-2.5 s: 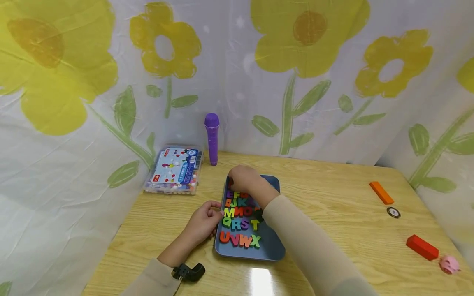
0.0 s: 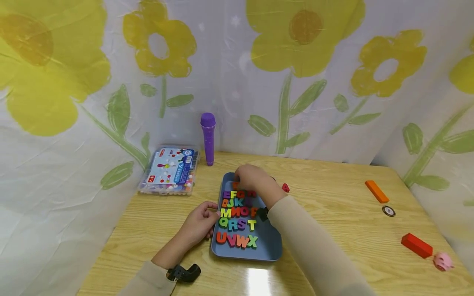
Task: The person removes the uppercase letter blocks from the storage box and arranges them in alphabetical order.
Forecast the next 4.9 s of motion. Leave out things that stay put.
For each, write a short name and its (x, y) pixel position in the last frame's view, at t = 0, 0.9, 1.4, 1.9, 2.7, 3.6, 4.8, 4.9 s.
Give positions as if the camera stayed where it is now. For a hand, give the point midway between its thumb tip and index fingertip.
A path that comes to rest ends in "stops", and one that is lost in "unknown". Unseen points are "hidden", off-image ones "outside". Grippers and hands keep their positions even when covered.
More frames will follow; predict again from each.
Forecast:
orange letter B block: (236, 185) (290, 172) (294, 189) stops
green letter C block: (245, 185) (245, 185) (245, 185) (245, 185) (244, 184) (240, 184) (304, 187) (304, 188)
right hand: (231, 185) (282, 174) (288, 189) (288, 185) (242, 185) (238, 185) (297, 188) (297, 188)

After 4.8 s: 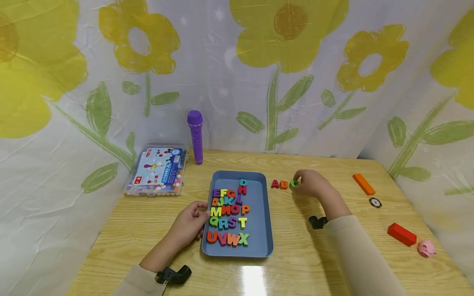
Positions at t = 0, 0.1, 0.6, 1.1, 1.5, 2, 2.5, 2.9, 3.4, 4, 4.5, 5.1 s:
teal letter D block: (243, 183) (243, 183) (243, 183) (243, 183) (243, 183) (242, 183) (242, 178) (244, 177) (291, 171) (304, 186) stops
right hand: (287, 184) (287, 185) (283, 179) (243, 174) (238, 183) (240, 185) (239, 184) (239, 179) (283, 173) (297, 185) stops

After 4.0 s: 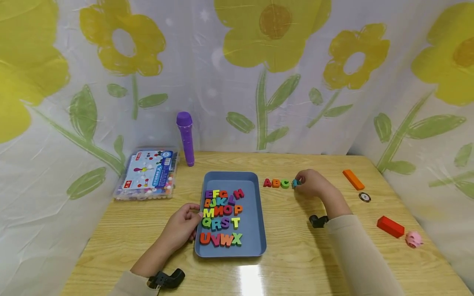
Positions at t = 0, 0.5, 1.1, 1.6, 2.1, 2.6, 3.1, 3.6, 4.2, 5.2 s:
purple letter E block: (209, 194) (209, 194) (209, 194) (209, 194) (208, 194) (208, 193) (214, 179) (252, 171) (268, 192) (267, 192)
right hand: (289, 184) (287, 184) (288, 183) (243, 174) (203, 191) (203, 193) (209, 181) (245, 174) (263, 194) (262, 191)

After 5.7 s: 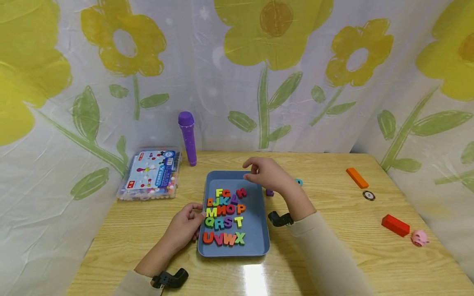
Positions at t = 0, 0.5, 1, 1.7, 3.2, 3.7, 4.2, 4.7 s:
yellow letter F block: (219, 193) (218, 193) (217, 191) (233, 176) (279, 192) stops
right hand: (238, 173) (213, 189) (212, 191) (228, 177) (275, 192) (266, 184) (228, 174) (223, 192)

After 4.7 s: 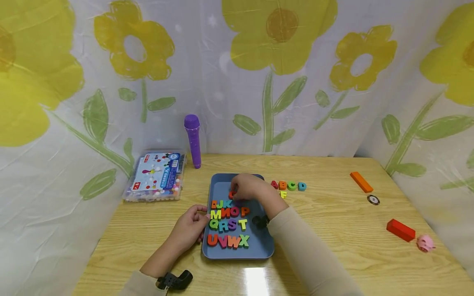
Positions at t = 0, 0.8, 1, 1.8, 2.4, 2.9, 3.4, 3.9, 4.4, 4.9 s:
orange-red letter G block: (232, 195) (233, 193) (235, 187) (294, 187) (294, 195) stops
right hand: (227, 194) (228, 193) (230, 189) (286, 187) (287, 195) (286, 195) (282, 190) (242, 181) (242, 195) (243, 195)

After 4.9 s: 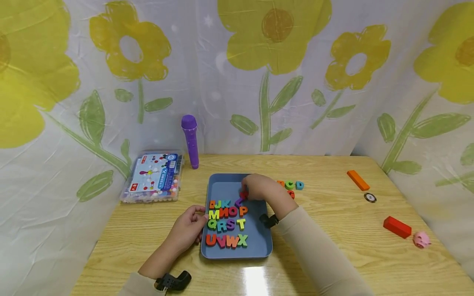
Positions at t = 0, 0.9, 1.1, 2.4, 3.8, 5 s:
crimson letter H block: (244, 195) (302, 189) (303, 193) (301, 196) (301, 196) hidden
orange letter I block: (213, 204) (213, 204) (213, 204) (213, 204) (212, 202) (275, 195)
right hand: (240, 194) (296, 191) (299, 194) (291, 190) (208, 205) (267, 199)

